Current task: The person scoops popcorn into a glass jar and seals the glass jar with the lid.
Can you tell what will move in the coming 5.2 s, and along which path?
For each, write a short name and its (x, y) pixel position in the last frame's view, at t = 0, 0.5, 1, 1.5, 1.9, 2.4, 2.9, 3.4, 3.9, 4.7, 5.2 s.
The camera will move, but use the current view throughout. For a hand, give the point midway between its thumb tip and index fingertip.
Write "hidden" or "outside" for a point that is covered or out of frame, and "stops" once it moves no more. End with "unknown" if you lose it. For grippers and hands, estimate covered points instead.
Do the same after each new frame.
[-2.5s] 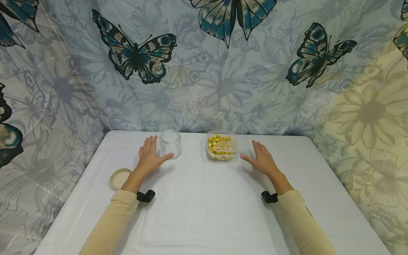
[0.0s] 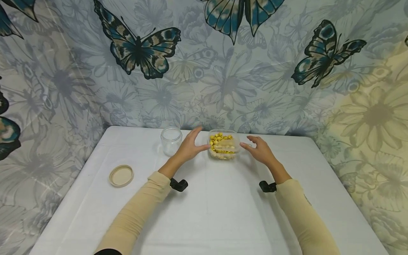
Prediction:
translucent plastic scoop: (229, 145) (229, 145) (229, 145) (230, 144) (232, 142) (242, 136) (238, 139) (234, 143) (231, 145) stops
left hand: (212, 136) (215, 142) (217, 145) stops
right hand: (250, 140) (252, 142) (252, 143) (253, 146) (256, 139) (257, 123) (250, 129) (252, 135) (249, 142) (252, 144) (253, 144)

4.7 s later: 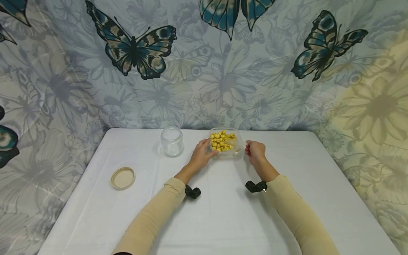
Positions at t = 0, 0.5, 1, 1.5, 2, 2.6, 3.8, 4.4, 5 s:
translucent plastic scoop: (231, 142) (230, 142) (229, 140) (229, 139) (230, 139) (230, 138) (228, 136) (227, 134) (226, 130)
right hand: (253, 141) (254, 141) (257, 141) (257, 139) (257, 139) (257, 138) (256, 134) (254, 131) (252, 126)

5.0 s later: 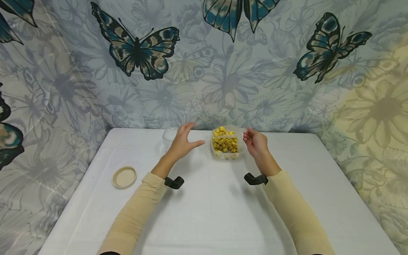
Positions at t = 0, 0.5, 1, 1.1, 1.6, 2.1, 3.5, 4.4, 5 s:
translucent plastic scoop: (228, 131) (224, 130) (217, 128) (215, 127) (206, 125) (197, 124) stops
left hand: (205, 132) (193, 128) (183, 128) (181, 128) (174, 133) (176, 136) stops
right hand: (254, 127) (250, 126) (243, 124) (241, 123) (232, 121) (221, 119) (213, 112) (214, 109) (215, 110)

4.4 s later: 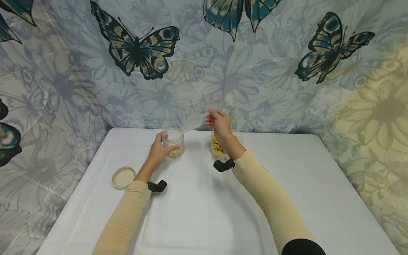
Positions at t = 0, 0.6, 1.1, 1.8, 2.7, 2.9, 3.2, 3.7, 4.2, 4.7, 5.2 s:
translucent plastic scoop: (194, 122) (195, 123) (195, 123) (196, 122) (200, 120) (204, 120) (209, 119) (217, 121) (223, 123) (229, 126) (233, 129)
left hand: (177, 138) (177, 138) (177, 139) (178, 138) (176, 133) (177, 130) (180, 128) (188, 127) (202, 130) (210, 135) (212, 139)
right hand: (214, 109) (216, 110) (216, 111) (217, 111) (225, 108) (228, 109) (235, 108) (243, 111) (249, 115) (255, 118) (259, 121)

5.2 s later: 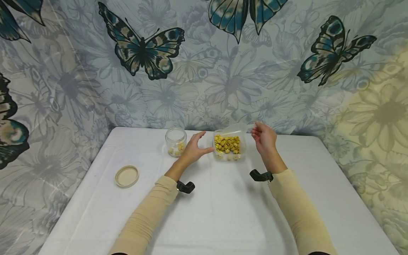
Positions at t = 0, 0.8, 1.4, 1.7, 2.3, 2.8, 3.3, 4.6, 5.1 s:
translucent plastic scoop: (236, 130) (244, 135) (244, 138) (238, 141) (234, 145) stops
left hand: (215, 140) (220, 143) (224, 144) unknown
right hand: (261, 122) (269, 125) (264, 127) (259, 131) (252, 140) (253, 138) (252, 141) (257, 141) (259, 142)

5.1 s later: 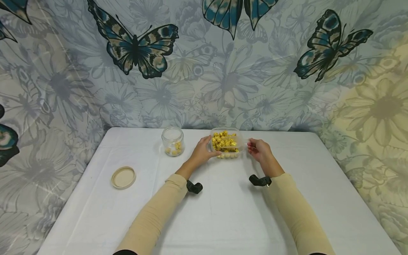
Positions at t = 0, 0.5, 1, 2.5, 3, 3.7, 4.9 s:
translucent plastic scoop: (231, 141) (230, 141) (231, 140) (231, 138) (229, 136) (224, 131) (210, 127)
right hand: (256, 139) (256, 139) (256, 139) (257, 135) (256, 132) (250, 128) (237, 123)

